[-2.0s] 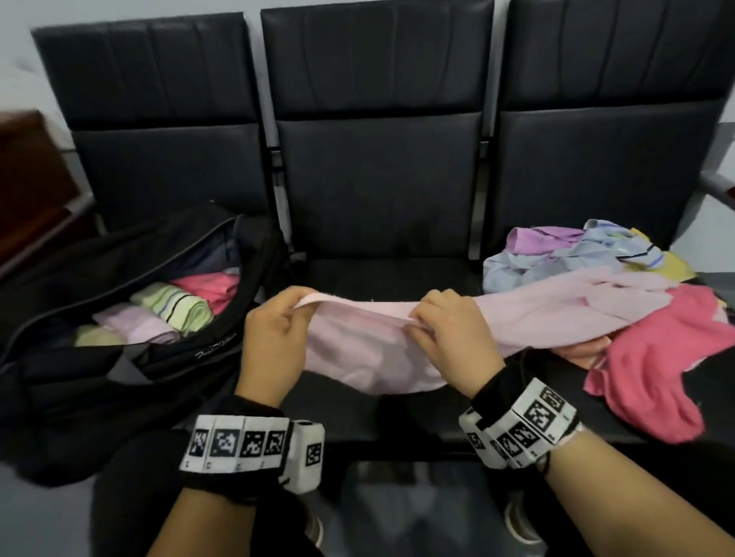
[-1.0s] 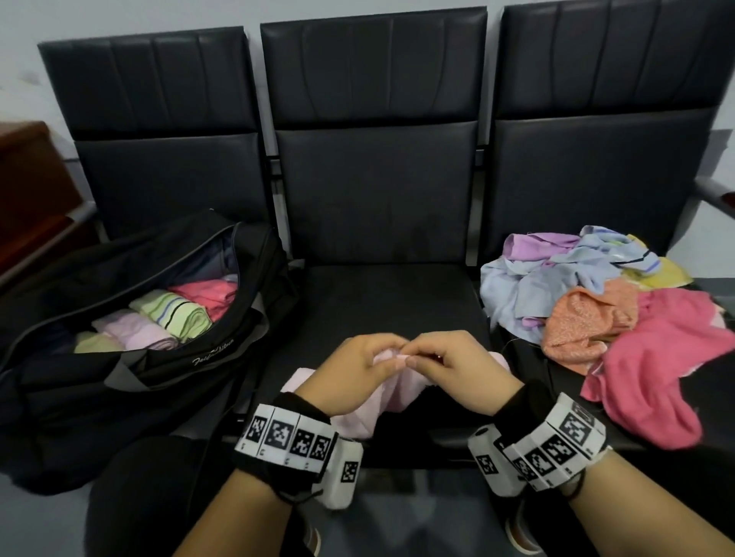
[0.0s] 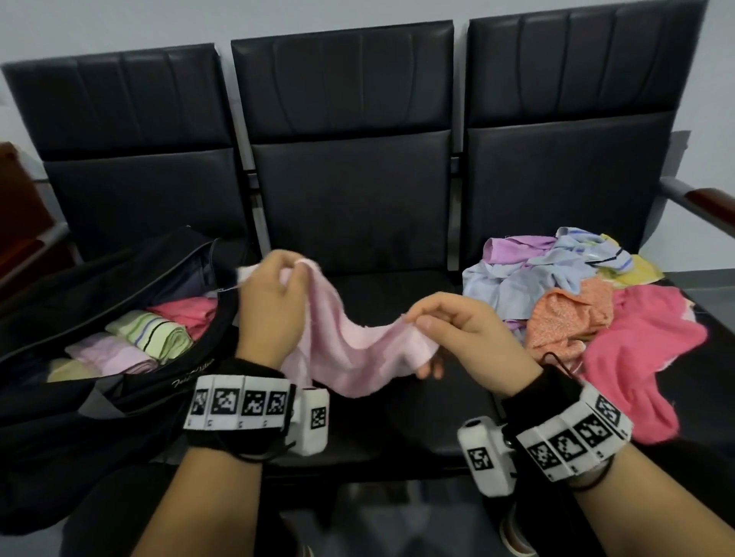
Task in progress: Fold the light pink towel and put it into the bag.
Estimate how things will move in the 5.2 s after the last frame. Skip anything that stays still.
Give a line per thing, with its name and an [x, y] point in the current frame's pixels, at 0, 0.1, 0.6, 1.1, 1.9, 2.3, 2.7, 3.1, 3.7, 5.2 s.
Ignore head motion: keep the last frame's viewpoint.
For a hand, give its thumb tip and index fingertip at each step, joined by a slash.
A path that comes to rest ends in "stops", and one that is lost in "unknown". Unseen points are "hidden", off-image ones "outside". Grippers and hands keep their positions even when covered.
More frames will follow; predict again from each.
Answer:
light pink towel: [350, 350] [358, 345] [378, 409] [374, 416] [330, 381] [321, 355] [325, 342] [346, 333] [347, 256] [379, 390]
left hand: [296, 265]/[306, 267] [339, 281]/[349, 271] [364, 348]/[365, 321] [355, 368]/[381, 345] [258, 314]/[271, 294] [197, 300]/[211, 282] [170, 288]/[187, 276] [181, 278]/[202, 270] [192, 245]/[208, 233] [284, 362]/[286, 348]
right hand: [420, 320]/[406, 316] [405, 322]/[387, 322] [365, 370]/[367, 371] [355, 360]/[364, 359] [431, 401]/[438, 398] [448, 309]/[451, 310] [453, 279]/[454, 279] [477, 230]/[475, 223] [493, 208]/[490, 207] [454, 342]/[461, 334]

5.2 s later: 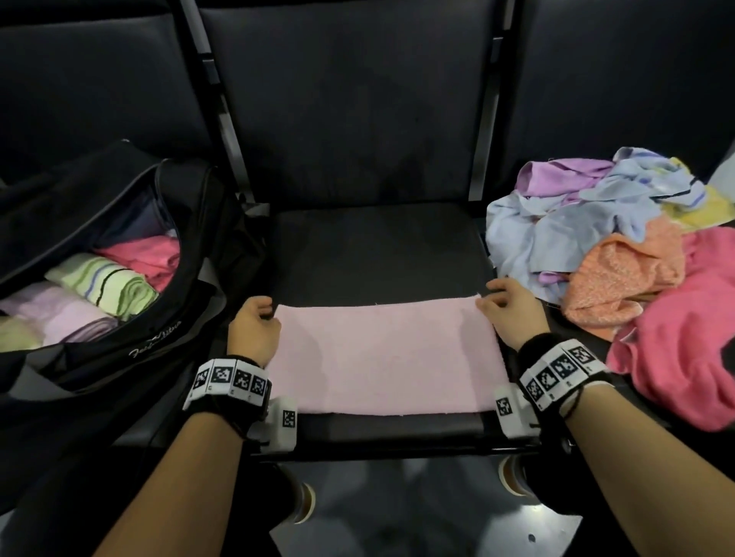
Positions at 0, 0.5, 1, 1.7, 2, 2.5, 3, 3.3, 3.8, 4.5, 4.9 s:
light pink towel: [385, 356] [388, 358] [388, 374] [360, 372] [351, 374] [346, 369] [349, 359] [351, 360] [366, 372] [374, 373] [374, 384]
left hand: [270, 322]/[272, 304] [273, 368]/[285, 358] [308, 359]/[322, 351] [332, 381]/[335, 351] [305, 382]/[322, 354] [285, 386]/[300, 361] [328, 403]/[339, 376] [315, 394]/[331, 378] [319, 379]/[318, 369] [326, 359]/[320, 362] [330, 380]/[324, 351]
right hand: [478, 300]/[486, 289] [479, 349]/[487, 353] [453, 336]/[443, 318] [385, 368]/[374, 346] [383, 380]/[366, 359] [375, 415]/[365, 397] [399, 392]/[378, 379] [406, 408]/[388, 391] [414, 365]/[412, 359] [407, 357]/[411, 351] [406, 368]/[417, 358]

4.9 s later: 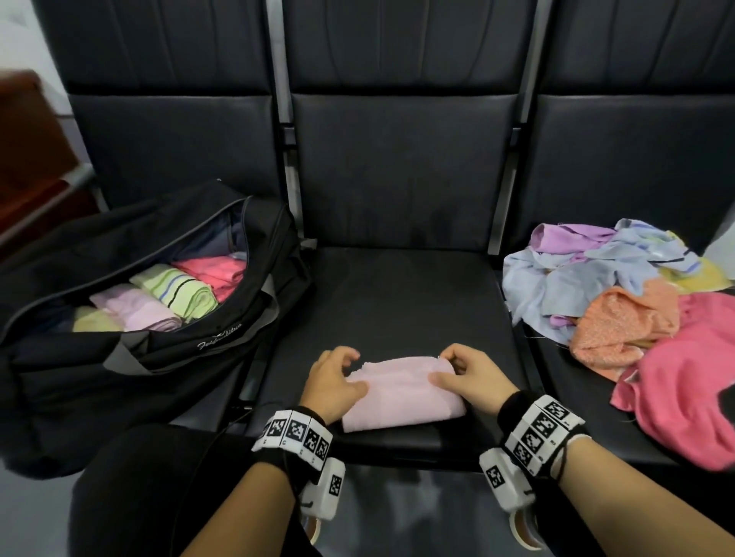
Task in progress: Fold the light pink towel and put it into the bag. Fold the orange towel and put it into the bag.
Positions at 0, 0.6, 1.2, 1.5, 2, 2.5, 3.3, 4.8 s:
light pink towel: [402, 393] [370, 374] [171, 304] [123, 267] [66, 305] [73, 302] [23, 362] hidden
black duffel bag: [149, 327] [149, 327] [149, 327] [149, 327] [191, 338] [170, 333] [181, 327] [158, 312]
left hand: [363, 386]/[360, 361] [378, 367]/[384, 341] [164, 294]/[160, 278] [21, 319]/[6, 308] outside outside outside [366, 268]/[372, 260]
right hand: [432, 381]/[441, 373] [372, 336]/[355, 310] [170, 303]/[169, 280] [129, 265]/[129, 249] [74, 305]/[79, 295] [66, 293]/[85, 287] [23, 371]/[51, 359] [441, 277]/[437, 261]

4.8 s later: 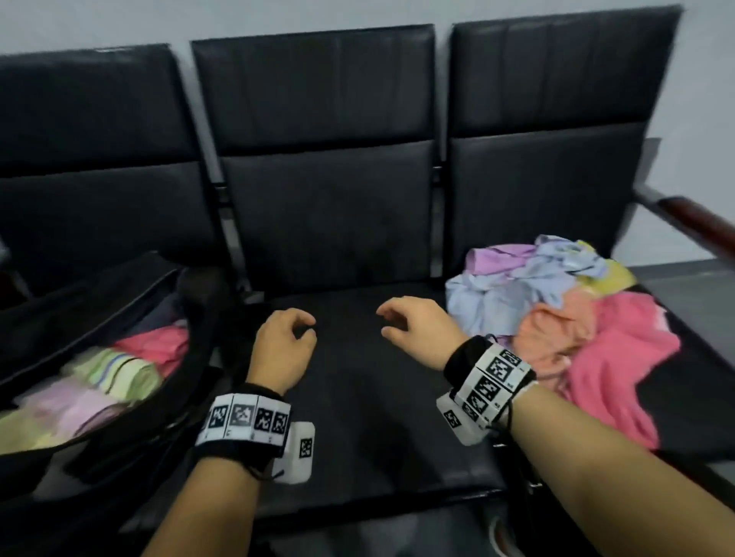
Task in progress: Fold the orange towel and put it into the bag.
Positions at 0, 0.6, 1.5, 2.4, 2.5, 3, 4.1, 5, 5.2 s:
orange patterned towel: [556, 333] [566, 333] [619, 308] [469, 422] [476, 419] [342, 461] [373, 472] [384, 492] [375, 509]
left hand: [308, 332]/[313, 323] [489, 335]/[496, 332] [460, 326]/[481, 325] [354, 426]/[355, 426] [356, 427]/[357, 436] [165, 410]/[172, 418] [309, 416]/[317, 422] [340, 369]/[357, 356] [350, 403]/[362, 389]
right hand: [379, 331]/[374, 315] [561, 319]/[548, 303] [510, 331]/[497, 324] [341, 421]/[352, 419] [350, 430]/[356, 419] [431, 398]/[430, 401] [401, 439]/[405, 440] [409, 399]/[389, 399] [386, 424]/[383, 421]

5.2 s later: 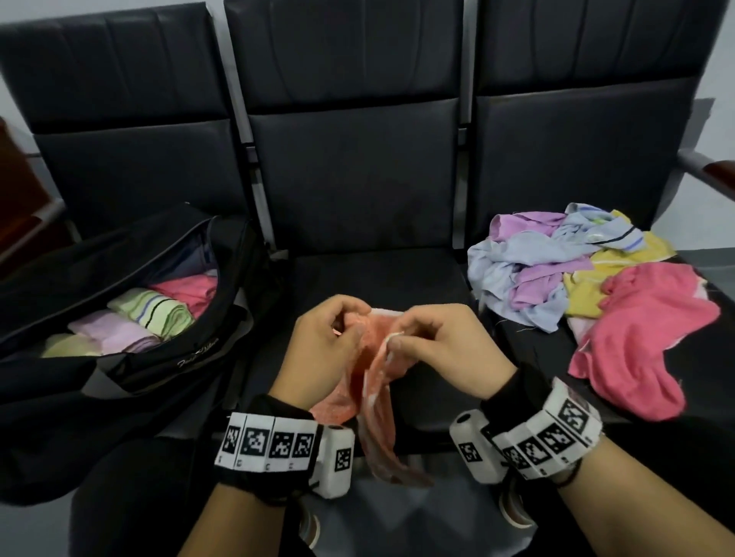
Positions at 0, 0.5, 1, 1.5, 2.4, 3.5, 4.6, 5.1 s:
orange patterned towel: [370, 385] [363, 411] [350, 406] [341, 366] [359, 313] [364, 244] [385, 382] [387, 393]
left hand: [358, 326]/[370, 311] [363, 349]/[376, 329] [334, 334]/[345, 327] [259, 311]/[271, 304] [204, 260]/[212, 247] [193, 203]/[206, 192] [280, 349]/[288, 345] [291, 391]/[297, 400]
right hand: [391, 342]/[388, 338] [361, 338]/[370, 343] [377, 372]/[398, 373] [449, 383]/[451, 367] [479, 242]/[478, 237] [513, 164]/[510, 159] [462, 316]/[464, 306] [464, 373]/[474, 380]

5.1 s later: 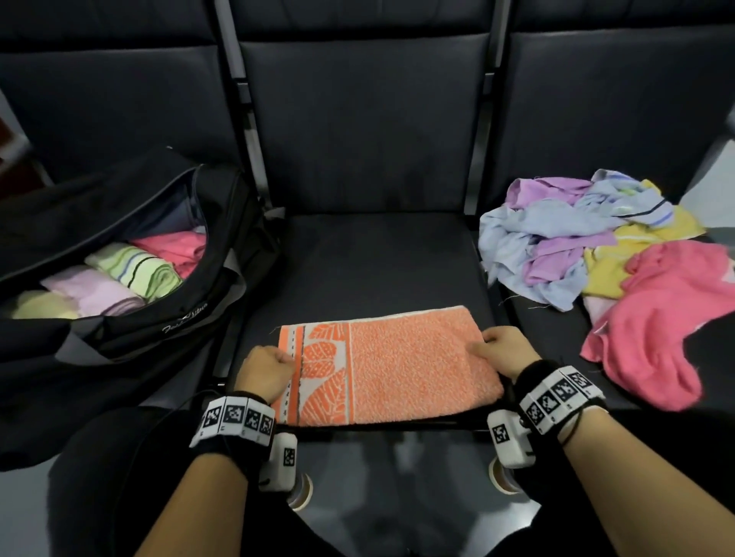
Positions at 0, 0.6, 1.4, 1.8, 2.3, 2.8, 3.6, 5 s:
orange patterned towel: [388, 368] [389, 355] [356, 352] [356, 348] [358, 342] [369, 348] [382, 357] [261, 298]
left hand: [287, 362]/[293, 371] [323, 336]/[331, 329] [311, 362]/[322, 335] [323, 357]/[343, 352] [342, 389]/[355, 357] [337, 379]/[351, 359] [346, 349]/[345, 357] [279, 301]/[266, 258]
right hand: [470, 350]/[480, 357] [448, 312]/[447, 309] [381, 376]/[367, 362] [377, 406]/[363, 393] [407, 376]/[385, 364] [419, 389]/[398, 361] [422, 340]/[430, 355] [261, 258]/[237, 227]

